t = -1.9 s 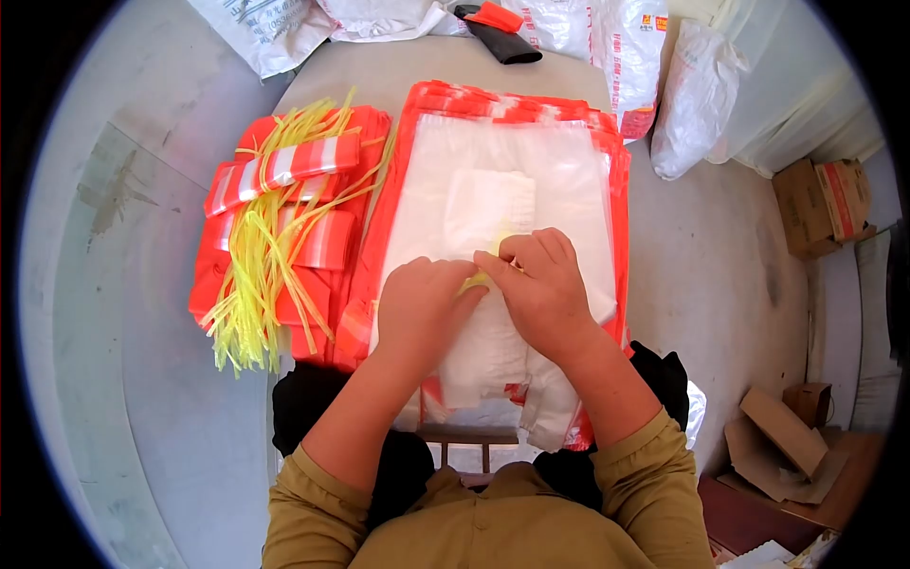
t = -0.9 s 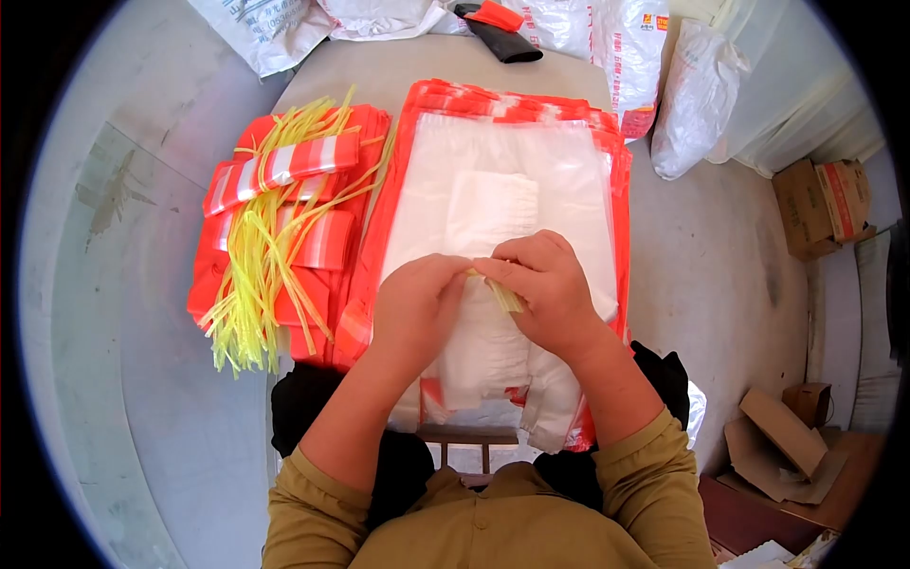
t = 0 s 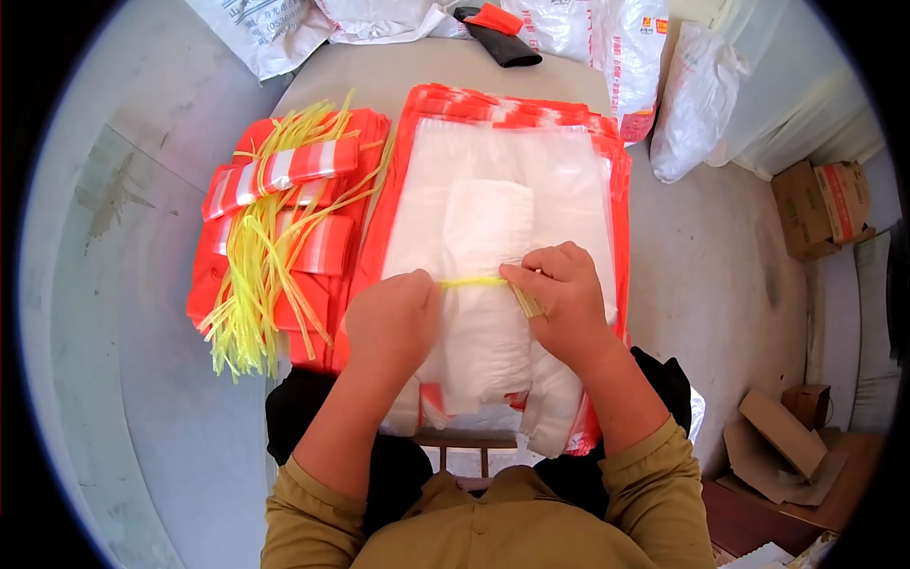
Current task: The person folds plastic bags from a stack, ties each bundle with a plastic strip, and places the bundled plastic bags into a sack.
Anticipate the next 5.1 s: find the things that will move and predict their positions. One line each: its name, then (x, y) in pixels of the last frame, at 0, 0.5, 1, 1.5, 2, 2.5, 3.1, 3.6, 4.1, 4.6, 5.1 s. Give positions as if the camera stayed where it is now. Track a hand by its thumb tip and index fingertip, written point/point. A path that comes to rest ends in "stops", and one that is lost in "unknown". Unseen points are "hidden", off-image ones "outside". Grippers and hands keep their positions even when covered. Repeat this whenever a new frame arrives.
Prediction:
left hand: (433, 287)/(419, 300) (431, 287)/(418, 299) (438, 291)/(427, 301) (437, 290)/(424, 299) (471, 323)/(467, 312) (463, 299)/(467, 269) (464, 294)/(461, 289) (471, 300)/(467, 295) (464, 290)/(461, 286) (458, 289)/(457, 288) (436, 274)/(429, 258)
right hand: (528, 290)/(508, 272) (523, 298)/(510, 281) (478, 308)/(495, 301) (482, 305)/(483, 293) (483, 301)/(475, 285) (480, 302)/(472, 287) (484, 302)/(469, 284) (490, 293)/(477, 274) (495, 310)/(482, 291) (488, 304)/(482, 298) (517, 309)/(517, 273)

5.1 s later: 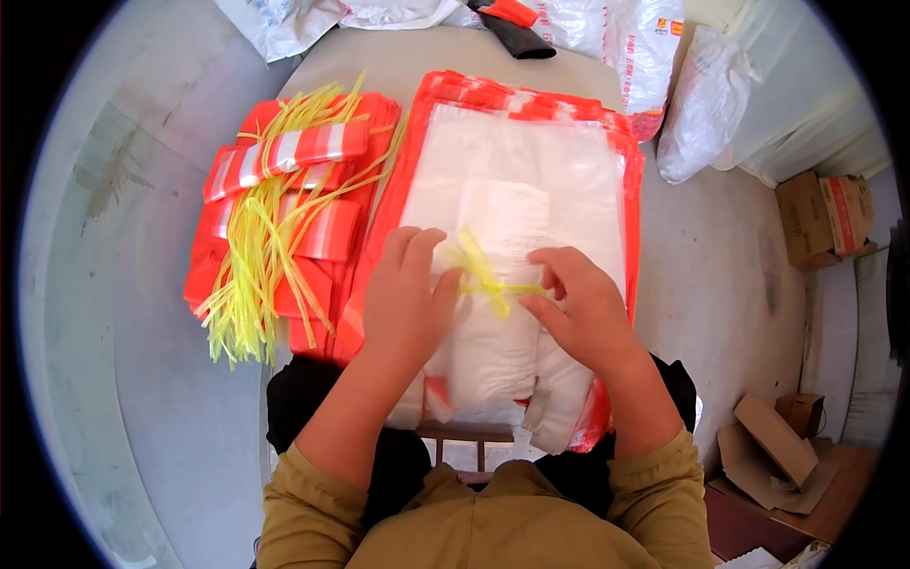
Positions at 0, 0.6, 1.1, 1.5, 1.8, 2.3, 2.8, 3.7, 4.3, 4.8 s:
folded bundle of white plastic bags: (499, 290) (487, 294) (499, 295) (502, 291) (501, 290) (520, 280) (694, 354) (634, 438) (616, 429) (616, 429)
yellow plastic strip: (493, 287) (485, 291) (472, 286) (503, 287) (498, 285) (522, 271) (698, 351) (639, 434) (613, 429) (613, 429)
left hand: (448, 264)/(442, 247) (430, 284)/(471, 269) (481, 330)/(475, 277) (475, 333)/(475, 279) (475, 333)/(478, 280) (492, 335)/(491, 274) (510, 340)/(521, 271) (506, 320)/(513, 267) (514, 322)/(513, 267) (520, 325)/(519, 268)
right hand: (530, 303)/(531, 266) (533, 309)/(532, 244) (490, 333)/(480, 269) (534, 263)/(515, 205) (503, 253)/(491, 222) (564, 319)/(585, 266) (707, 401)/(733, 344) (641, 452)/(652, 443) (585, 442)/(590, 434) (573, 435)/(577, 427)

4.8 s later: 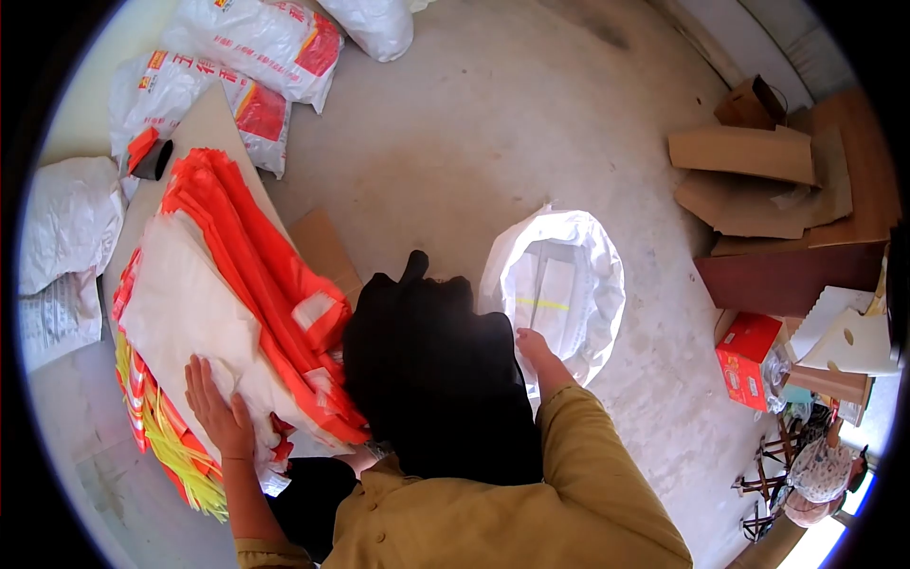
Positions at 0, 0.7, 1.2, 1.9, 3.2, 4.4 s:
folded bundle of white plastic bags: hidden (231, 342) (231, 342) (243, 357) (244, 379) (251, 381)
left hand: (234, 388)/(203, 358) (191, 416)/(177, 388) (192, 417)/(176, 396) (206, 429)/(182, 397) (195, 443)/(176, 422) (191, 405)/(178, 393)
right hand: (512, 339)/(514, 327) (517, 223)/(514, 213) (210, 380)/(188, 366) (214, 388)/(211, 377) (213, 389)/(203, 385) (241, 430)/(224, 432)

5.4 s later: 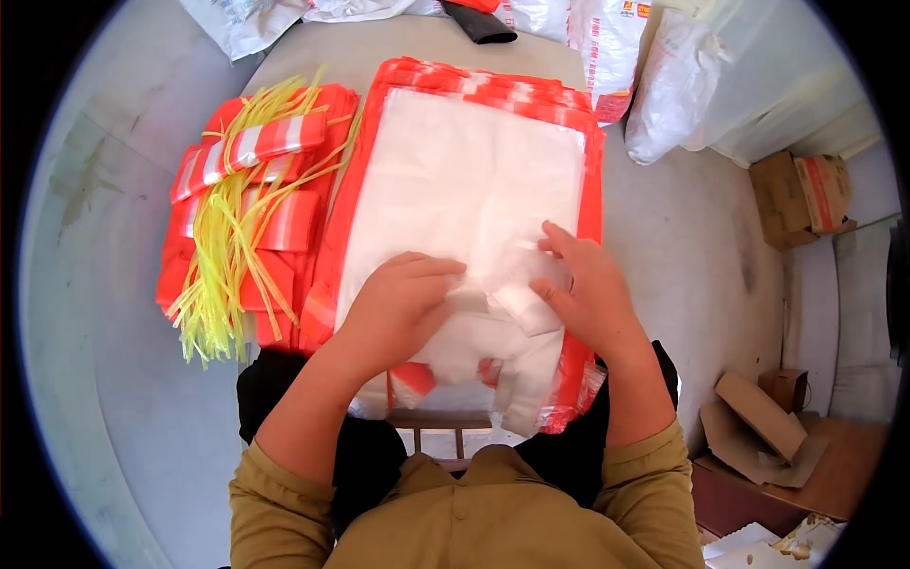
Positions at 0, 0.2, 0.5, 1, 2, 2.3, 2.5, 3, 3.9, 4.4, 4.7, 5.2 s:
folded bundle of white plastic bags: (481, 296) (488, 294) (492, 294) (490, 292) (478, 294) (481, 294) (470, 296) (461, 296) (454, 289) (456, 287) (455, 279) (464, 277)
left hand: (446, 307)/(438, 302) (447, 311)/(437, 307) (444, 319)/(445, 311) (439, 320)/(454, 309) (451, 320)/(461, 306) (455, 304)/(459, 291) (452, 300)/(456, 285) (432, 311)/(453, 281) (412, 297)/(422, 279) (410, 292)/(398, 289) (402, 274)/(392, 279) (402, 263)/(392, 273)
right hand: (539, 283)/(547, 226) (531, 307)/(532, 247) (525, 318)/(521, 257) (533, 306)/(522, 247) (501, 301)/(468, 252) (508, 289)/(485, 261) (502, 321)/(482, 315) (494, 314)/(476, 294) (501, 300)/(492, 288) (505, 284)/(511, 282) (505, 271)/(505, 263) (560, 297)/(559, 251)

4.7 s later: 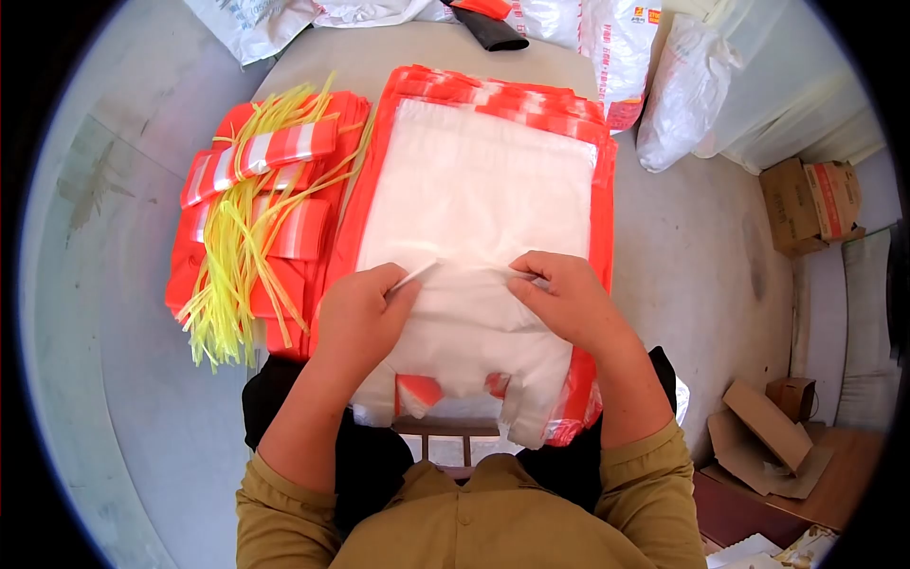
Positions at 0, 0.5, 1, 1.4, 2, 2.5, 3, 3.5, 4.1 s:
folded bundle of white plastic bags: (464, 292) (473, 289) (488, 285) (488, 282) (487, 283) (487, 281) (469, 282) (476, 281) (484, 292)
left hand: (411, 286)/(401, 290) (411, 274)/(401, 284) (400, 278)/(389, 270) (399, 276)/(390, 273) (398, 276)/(390, 277) (398, 276)/(390, 274) (401, 268)/(390, 259) (410, 304)/(440, 263) (387, 306)/(417, 280)
right hand: (514, 284)/(514, 276) (569, 311)/(568, 263) (577, 298)/(577, 280) (579, 254)/(586, 224) (572, 244)/(581, 211) (581, 246)/(587, 220) (522, 324)/(512, 298) (533, 306)/(520, 286) (573, 316)/(554, 289)

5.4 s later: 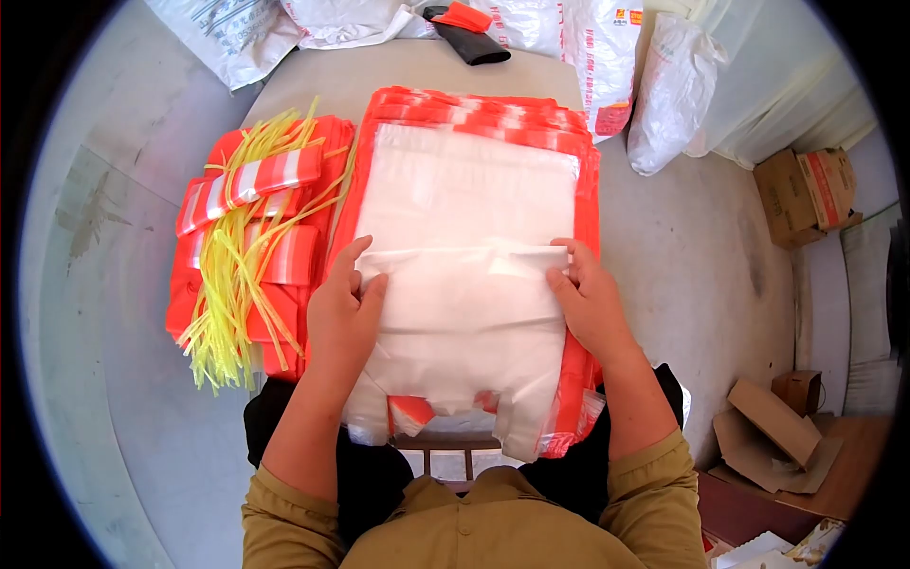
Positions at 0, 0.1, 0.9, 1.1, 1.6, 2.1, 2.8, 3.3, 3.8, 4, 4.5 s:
folded bundle of white plastic bags: (462, 284) (460, 285) (461, 290) (461, 289) (459, 288) (465, 287) (447, 302) (464, 306) stops
left hand: (378, 282)/(364, 242) (379, 279)/(363, 242) (449, 332)/(449, 275) (448, 338)/(445, 275) (424, 330)/(415, 266) (401, 313)/(419, 272) (434, 361)/(427, 303) (310, 300)/(308, 295) (270, 300)/(260, 283) (277, 306)/(261, 286) (263, 307)/(269, 293)
right hand: (552, 272)/(554, 248) (552, 273)/(557, 239) (429, 360)/(444, 270) (446, 354)/(460, 272) (506, 324)/(498, 275) (535, 295)/(523, 268) (482, 295)/(485, 245) (477, 319)/(466, 275) (481, 316)/(474, 271) stops

